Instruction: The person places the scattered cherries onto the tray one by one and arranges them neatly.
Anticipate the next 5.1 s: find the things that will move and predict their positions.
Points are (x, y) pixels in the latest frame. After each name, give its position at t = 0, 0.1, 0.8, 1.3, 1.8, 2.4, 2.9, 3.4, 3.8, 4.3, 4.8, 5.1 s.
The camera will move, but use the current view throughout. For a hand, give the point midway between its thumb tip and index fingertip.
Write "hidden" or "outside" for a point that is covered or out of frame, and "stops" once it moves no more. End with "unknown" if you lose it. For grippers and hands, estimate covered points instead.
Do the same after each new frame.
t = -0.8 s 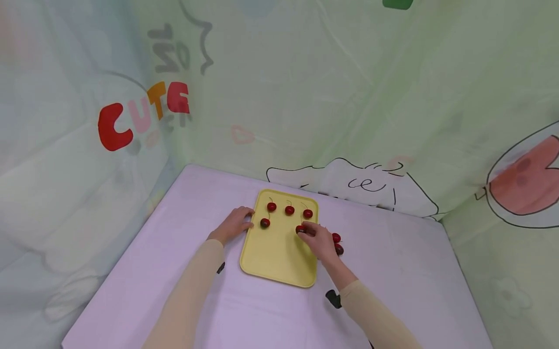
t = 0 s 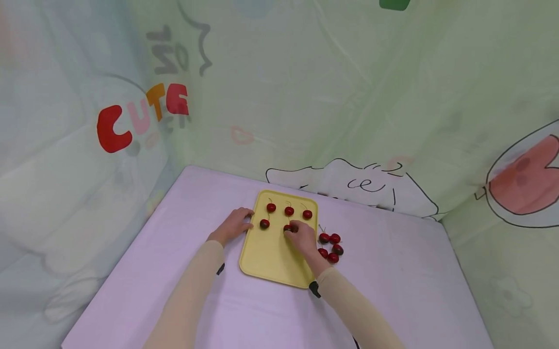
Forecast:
dark red cherry: (338, 249) (338, 249) (338, 249) (338, 249) (338, 249) (338, 249) (338, 249) (337, 247) (340, 244) (328, 230) (306, 229) (303, 229)
right hand: (300, 226) (300, 226) (299, 223) (306, 222) (343, 229) (360, 260) (356, 251) (352, 243) (353, 239) (342, 227) (320, 227) (317, 226)

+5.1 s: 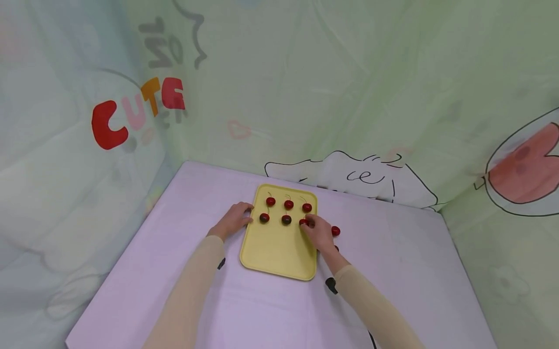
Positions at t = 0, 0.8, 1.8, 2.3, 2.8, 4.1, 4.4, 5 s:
red cherry: (333, 250) (333, 250) (333, 250) (333, 248) (335, 242) (262, 241) (259, 238) (259, 238)
right hand: (317, 220) (323, 218) (350, 248) (346, 246) (347, 238) (274, 239) (271, 236) (271, 235)

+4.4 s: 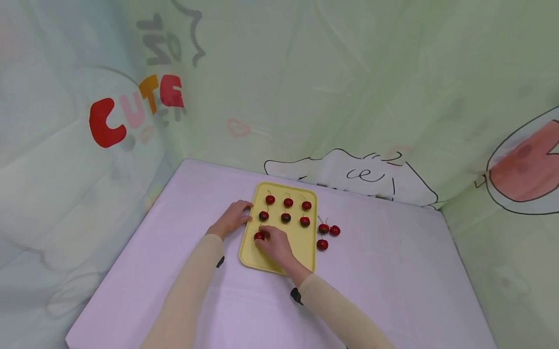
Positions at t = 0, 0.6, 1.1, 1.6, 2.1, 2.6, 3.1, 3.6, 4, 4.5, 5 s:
red cherry: (322, 244) (322, 244) (322, 244) (322, 244) (322, 244) (322, 244) (322, 243) (314, 234) (300, 232) (288, 237) (283, 237)
right hand: (271, 234) (271, 233) (286, 231) (329, 233) (342, 246) (336, 241) (335, 240) (328, 232) (314, 231) (301, 234) (296, 234)

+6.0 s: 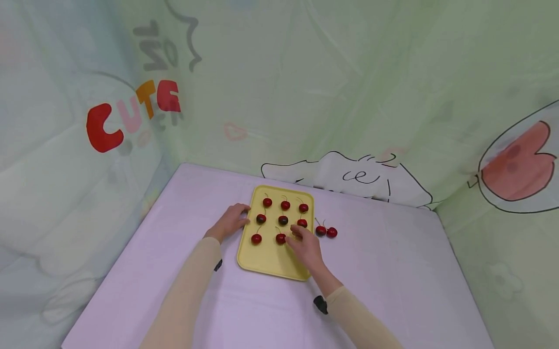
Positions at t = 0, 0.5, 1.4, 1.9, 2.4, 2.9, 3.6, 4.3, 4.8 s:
red cherry: (331, 233) (331, 233) (332, 231) (331, 231) (332, 231) (331, 230) (308, 236) (299, 239) (300, 238)
right hand: (302, 232) (344, 229) (346, 228) (346, 228) (345, 229) (343, 227) (320, 234) (311, 237) (312, 237)

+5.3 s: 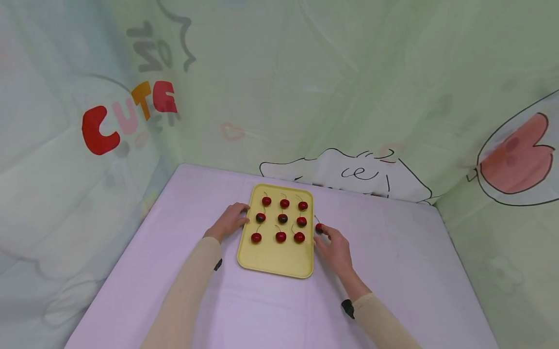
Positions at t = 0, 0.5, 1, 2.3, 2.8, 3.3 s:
red cherry: (320, 228) (320, 228) (320, 228) (277, 236) (252, 256) (253, 259)
right hand: (330, 232) (341, 233) (334, 224) (287, 235) (263, 254) (262, 258)

